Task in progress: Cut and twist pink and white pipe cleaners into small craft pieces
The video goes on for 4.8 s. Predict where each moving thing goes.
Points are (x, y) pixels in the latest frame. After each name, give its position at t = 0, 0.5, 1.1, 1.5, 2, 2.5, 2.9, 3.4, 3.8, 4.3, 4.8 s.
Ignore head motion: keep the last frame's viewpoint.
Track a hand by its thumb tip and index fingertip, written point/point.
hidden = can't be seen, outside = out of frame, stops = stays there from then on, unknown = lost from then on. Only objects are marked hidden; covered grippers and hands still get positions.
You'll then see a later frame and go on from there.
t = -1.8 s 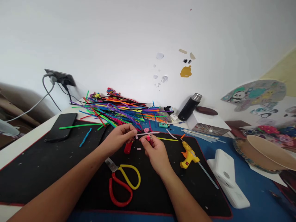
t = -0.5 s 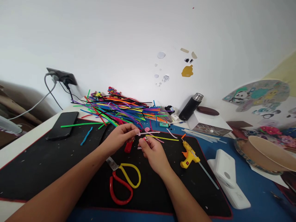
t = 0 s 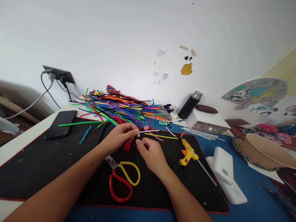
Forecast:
pink lighter: (144, 142) (143, 144) (143, 143) (143, 143) (146, 138) (148, 137) (148, 136) (149, 136) (148, 136) (149, 136) (151, 137)
left hand: (140, 130)/(136, 135) (142, 133)/(138, 137) (143, 134)/(138, 138) (143, 134)/(139, 138) (140, 129)/(135, 134) (142, 131)/(138, 136) (141, 131)/(142, 133) (141, 134)/(142, 135) (142, 135)/(140, 136) (143, 133)/(140, 136) (144, 135)/(140, 136)
right hand: (137, 140)/(144, 151) (137, 143)/(142, 152) (138, 144)/(140, 151) (137, 144)/(140, 151) (139, 137)/(144, 143) (140, 135)/(141, 140) (141, 136)/(142, 140) (142, 136)/(141, 140) (141, 137)/(140, 140) (141, 135)/(142, 139) (141, 135)/(143, 139)

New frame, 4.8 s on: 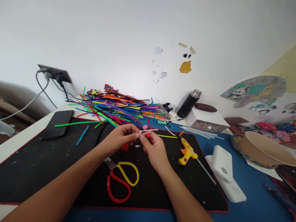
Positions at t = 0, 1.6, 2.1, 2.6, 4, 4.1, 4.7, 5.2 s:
left hand: (142, 135)/(138, 136) (141, 131)/(137, 137) (140, 131)/(137, 136) (141, 132)/(137, 137) (141, 135)/(139, 143) stops
right hand: (139, 134)/(141, 139) (143, 131)/(142, 136) (138, 136)/(142, 148) unknown

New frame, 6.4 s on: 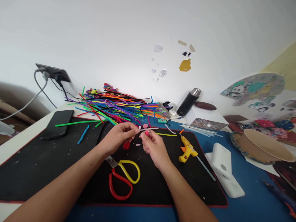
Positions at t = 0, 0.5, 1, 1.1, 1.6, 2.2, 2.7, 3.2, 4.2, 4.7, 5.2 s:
pink lighter: (148, 133) (148, 135) (149, 133) (149, 134) (150, 134) (146, 134) (144, 138) (146, 141) (146, 140) (144, 140) (143, 141)
small folded pink pipe cleaner piece: (140, 128) (139, 128) (141, 131) (141, 131) (141, 133) (139, 129) (139, 130) (141, 134) stops
right hand: (141, 132)/(143, 137) (140, 134)/(142, 138) (141, 132)/(144, 138) (142, 133)/(144, 138) (142, 132)/(145, 137) (140, 133)/(141, 139) (138, 136)/(141, 147) (139, 138)/(143, 147) (140, 139)/(143, 147) (139, 141)/(142, 148) (138, 141)/(140, 148)

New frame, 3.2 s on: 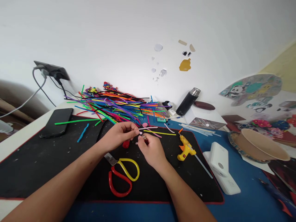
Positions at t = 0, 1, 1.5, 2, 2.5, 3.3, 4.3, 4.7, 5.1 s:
pink lighter: (145, 139) (145, 138) (144, 139) (143, 140) (147, 131) (150, 130) (148, 132) stops
right hand: (139, 137)/(142, 145) (139, 138)/(142, 145) (138, 139)/(141, 146) (137, 140)/(140, 146) (141, 131)/(144, 137) (144, 128)/(144, 135) (140, 132)/(142, 135) stops

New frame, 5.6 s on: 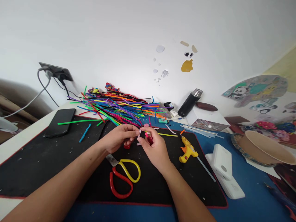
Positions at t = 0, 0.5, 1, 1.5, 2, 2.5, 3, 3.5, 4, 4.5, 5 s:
pink lighter: (148, 137) (149, 137) (148, 138) (149, 137) (152, 135) (149, 138) (148, 139) (146, 141) (144, 143) stops
small folded pink pipe cleaner piece: (140, 131) (140, 132) (140, 133) (140, 132) (138, 129) (134, 124) (135, 126) (136, 126) (137, 126) (141, 130) (142, 131)
small folded pink pipe cleaner piece: (139, 144) (139, 144) (139, 144) (139, 144) (139, 144) (139, 144) (139, 144) (139, 144) (142, 132) stops
left hand: (142, 132)/(138, 136) (142, 133)/(137, 138) (143, 134)/(137, 138) (142, 134)/(137, 137) (140, 130)/(136, 134) (136, 125)/(132, 129) (138, 127)/(134, 130) (139, 127)/(134, 131) (140, 127)/(135, 132) (144, 131)/(141, 135) (144, 131)/(141, 135)
right hand: (139, 138)/(139, 131) (140, 137)/(140, 132) (139, 138)/(139, 133) (140, 137)/(139, 132) (145, 132)/(143, 131) (147, 139)/(147, 135) (141, 143)/(139, 143) (141, 143)/(139, 146) (143, 133)/(143, 136) (145, 131)/(145, 135) (145, 131)/(144, 136)

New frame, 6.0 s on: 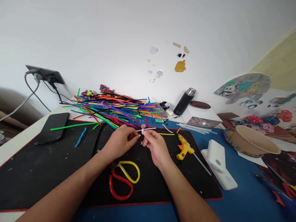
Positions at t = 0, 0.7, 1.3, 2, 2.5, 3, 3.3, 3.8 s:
small folded pink pipe cleaner piece: (143, 131) (142, 131) (144, 131) (142, 132) (134, 146) stops
left hand: (139, 136)/(137, 139) (137, 138)/(135, 140) (139, 129)/(136, 132) (140, 129)/(136, 133) stops
right hand: (144, 131)/(143, 135) (143, 132)/(143, 136) (145, 131)/(144, 134) (143, 132)/(142, 135) (136, 146)/(134, 147) (136, 147)/(137, 148) (137, 146)/(137, 149) (142, 135)/(141, 135)

